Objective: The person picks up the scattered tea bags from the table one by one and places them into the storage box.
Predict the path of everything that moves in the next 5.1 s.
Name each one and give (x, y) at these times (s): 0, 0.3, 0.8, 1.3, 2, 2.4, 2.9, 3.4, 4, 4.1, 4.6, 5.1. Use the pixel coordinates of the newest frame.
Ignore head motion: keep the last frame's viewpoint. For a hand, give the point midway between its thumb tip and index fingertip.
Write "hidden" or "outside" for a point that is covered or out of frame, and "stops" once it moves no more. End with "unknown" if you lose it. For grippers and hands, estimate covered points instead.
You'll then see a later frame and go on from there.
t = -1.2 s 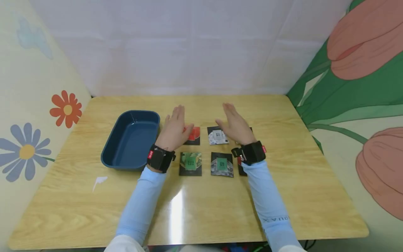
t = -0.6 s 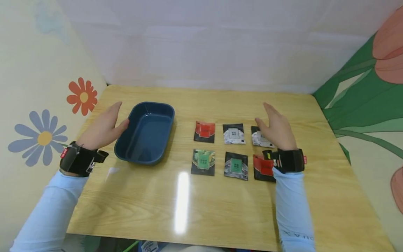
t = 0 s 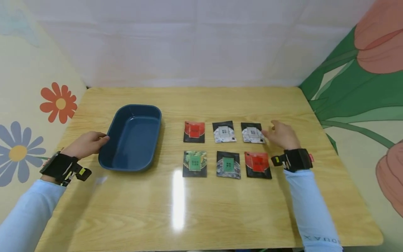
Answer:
white and black tea bag: (253, 133) (252, 132) (251, 133) (251, 133) (255, 133) (258, 130) (247, 126) (237, 124) (227, 123) (225, 123) (215, 124) (208, 123)
right hand: (276, 126) (270, 132) (266, 133) (266, 128) (268, 129) (271, 129) (260, 124) (250, 121) (240, 120) (238, 119) (227, 121) (222, 121)

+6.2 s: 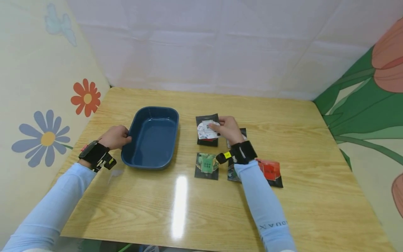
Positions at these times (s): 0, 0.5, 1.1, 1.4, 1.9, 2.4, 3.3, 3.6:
white and black tea bag: (207, 127) (202, 127) (193, 128) (188, 127) (180, 127) (173, 128) (164, 131) (163, 141)
right hand: (218, 124) (212, 123) (202, 125) (198, 124) (189, 124) (182, 124) (173, 125) (175, 125)

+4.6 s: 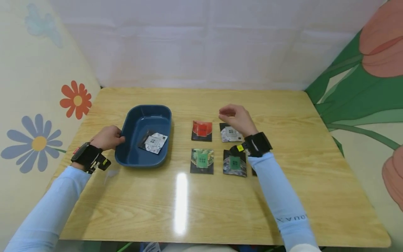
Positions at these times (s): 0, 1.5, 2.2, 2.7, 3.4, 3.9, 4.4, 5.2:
white and black tea bag: (230, 133) (229, 132) (230, 131) (232, 131) (233, 127) stops
right hand: (228, 114) (239, 127) (239, 126) (243, 126) stops

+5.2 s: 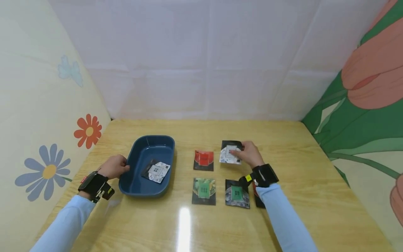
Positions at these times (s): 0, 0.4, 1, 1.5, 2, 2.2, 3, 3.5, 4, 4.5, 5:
white and black tea bag: (230, 152) (230, 153) (228, 153) (216, 150) (205, 149) (200, 149) (192, 149) (181, 152) (174, 155) (165, 157) (161, 159)
right hand: (245, 152) (243, 153) (239, 151) (227, 149) (216, 149) (212, 149) (201, 149) (192, 151) (182, 153) (174, 152) (171, 150)

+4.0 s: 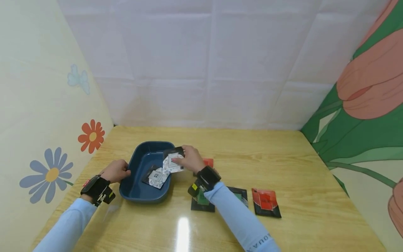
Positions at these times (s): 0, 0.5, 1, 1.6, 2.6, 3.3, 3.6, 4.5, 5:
white and black tea bag: (174, 160) (165, 162) (161, 164) (157, 170) stops
right hand: (182, 158) (174, 157) (171, 155) (168, 157) (200, 154) (216, 155) (215, 156) (212, 161) (212, 164)

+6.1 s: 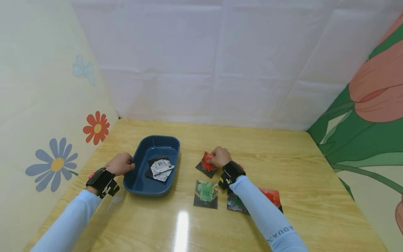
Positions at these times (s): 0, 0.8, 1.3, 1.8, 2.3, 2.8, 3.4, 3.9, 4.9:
red and black tea bag: (207, 165) (206, 160) (206, 158) (203, 155) (198, 153) (193, 154) (187, 155) (182, 155) (170, 159)
right hand: (217, 161) (217, 155) (218, 154) (215, 150) (210, 148) (205, 149) (197, 150) (191, 151) (177, 155)

